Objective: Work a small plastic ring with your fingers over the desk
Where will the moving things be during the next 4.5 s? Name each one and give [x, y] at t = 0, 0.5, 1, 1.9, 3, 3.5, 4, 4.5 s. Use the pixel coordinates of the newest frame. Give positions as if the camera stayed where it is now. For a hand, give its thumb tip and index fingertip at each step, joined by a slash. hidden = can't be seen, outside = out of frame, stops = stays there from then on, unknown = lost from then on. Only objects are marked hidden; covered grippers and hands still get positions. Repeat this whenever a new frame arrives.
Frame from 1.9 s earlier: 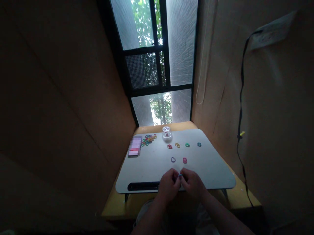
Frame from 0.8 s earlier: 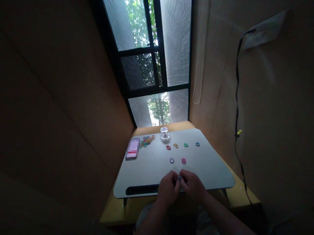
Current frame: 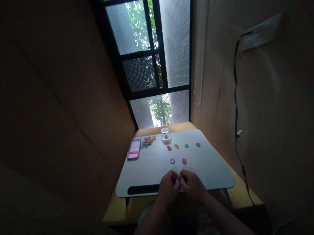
left hand: [178, 179]/[177, 181] [178, 177]/[177, 179] [176, 175]/[178, 177] [176, 174]/[177, 176] [177, 176]/[179, 174] [177, 176]/[177, 175] [175, 172]/[179, 178] [178, 174]/[178, 173]

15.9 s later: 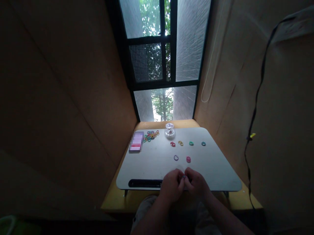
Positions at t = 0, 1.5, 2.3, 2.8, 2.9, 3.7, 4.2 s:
left hand: [183, 178]/[183, 180] [183, 178]/[183, 180] [183, 179]/[183, 180] [182, 177]/[183, 179] [181, 176]/[183, 177] [182, 173]/[182, 174] [183, 173]/[181, 173]

